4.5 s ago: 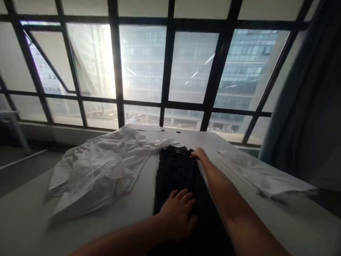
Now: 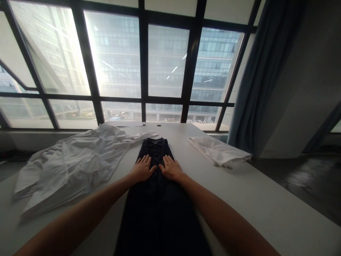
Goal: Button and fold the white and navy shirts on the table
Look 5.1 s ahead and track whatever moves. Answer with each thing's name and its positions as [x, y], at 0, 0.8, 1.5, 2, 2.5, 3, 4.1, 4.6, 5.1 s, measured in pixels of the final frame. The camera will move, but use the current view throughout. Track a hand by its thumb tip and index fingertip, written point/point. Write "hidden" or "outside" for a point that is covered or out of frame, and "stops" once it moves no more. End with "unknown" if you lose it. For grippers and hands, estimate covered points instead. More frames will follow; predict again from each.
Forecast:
navy shirt: [158, 196] [158, 209] [158, 215] [155, 224] [154, 184] [151, 177] [155, 198] [156, 192] [159, 184]
left hand: [156, 166]/[151, 157] [160, 183]/[156, 168] [127, 208]/[138, 202] [126, 235]/[139, 227] unknown
right hand: [159, 165]/[164, 157] [161, 168]/[165, 158] [186, 192]/[175, 179] [186, 216]/[172, 208] [177, 176]/[181, 182] [170, 175]/[175, 170] [177, 201]/[184, 199] [169, 160]/[170, 158] [173, 155]/[175, 150]

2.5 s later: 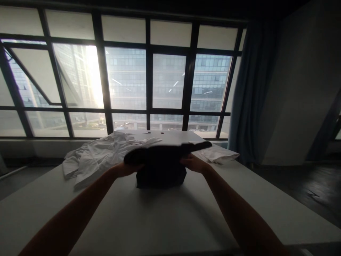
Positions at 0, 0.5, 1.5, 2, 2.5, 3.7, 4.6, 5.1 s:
navy shirt: [161, 164] [158, 167] [161, 179] [161, 180] [163, 176] [163, 174] [161, 174] [160, 175]
right hand: [175, 158]/[179, 163] [172, 165]/[176, 163] [176, 177]/[182, 180] [171, 156]/[172, 155] [174, 153]/[176, 149] [170, 157]/[171, 155] [161, 176]/[163, 167] [162, 175]/[164, 167]

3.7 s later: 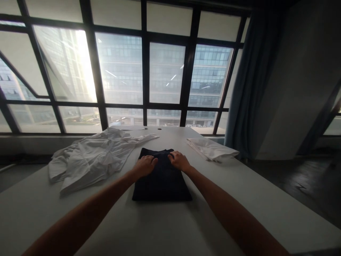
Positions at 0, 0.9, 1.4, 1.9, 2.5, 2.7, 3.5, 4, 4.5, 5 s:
left hand: [156, 161]/[154, 159] [156, 183]/[154, 173] [150, 176]/[147, 168] unknown
right hand: [168, 157]/[169, 154] [159, 179]/[160, 168] [160, 178]/[161, 168] [169, 172]/[171, 163] [171, 155]/[175, 151] [171, 155]/[173, 151] [162, 158]/[163, 153] [160, 164]/[162, 159] [164, 166]/[165, 160] [166, 168]/[168, 164]

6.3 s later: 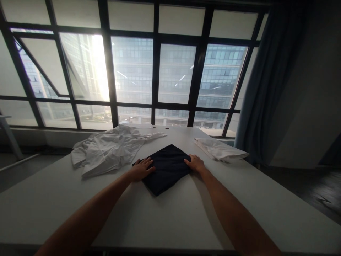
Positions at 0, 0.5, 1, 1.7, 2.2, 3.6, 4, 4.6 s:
navy shirt: [167, 169] [165, 172] [169, 181] [177, 172] [180, 158] hidden hidden [224, 150]
left hand: [153, 167]/[153, 161] [142, 168]/[141, 168] [156, 162]/[154, 162] [157, 162]/[156, 158] [152, 153]/[152, 152] [155, 152]/[155, 153] [155, 153]/[155, 153] [141, 152]/[139, 150]
right hand: [185, 159]/[190, 155] [184, 159]/[191, 172] [177, 171]/[181, 168] [193, 168]/[197, 168] [192, 143]/[193, 143] unknown

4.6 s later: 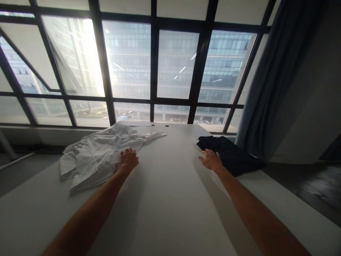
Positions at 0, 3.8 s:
white long-sleeved shirt: [99, 156] [126, 171]
right hand: [201, 157]/[203, 152] [158, 126]/[158, 122]

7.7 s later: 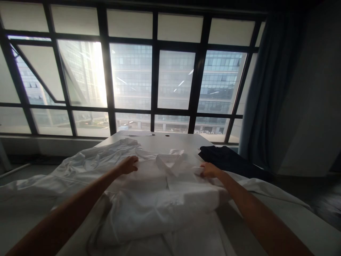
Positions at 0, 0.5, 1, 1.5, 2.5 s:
white long-sleeved shirt: [168, 199] [167, 174] [166, 185] [167, 191] [168, 204]
left hand: [136, 169]/[137, 165] [142, 132]/[137, 134] unknown

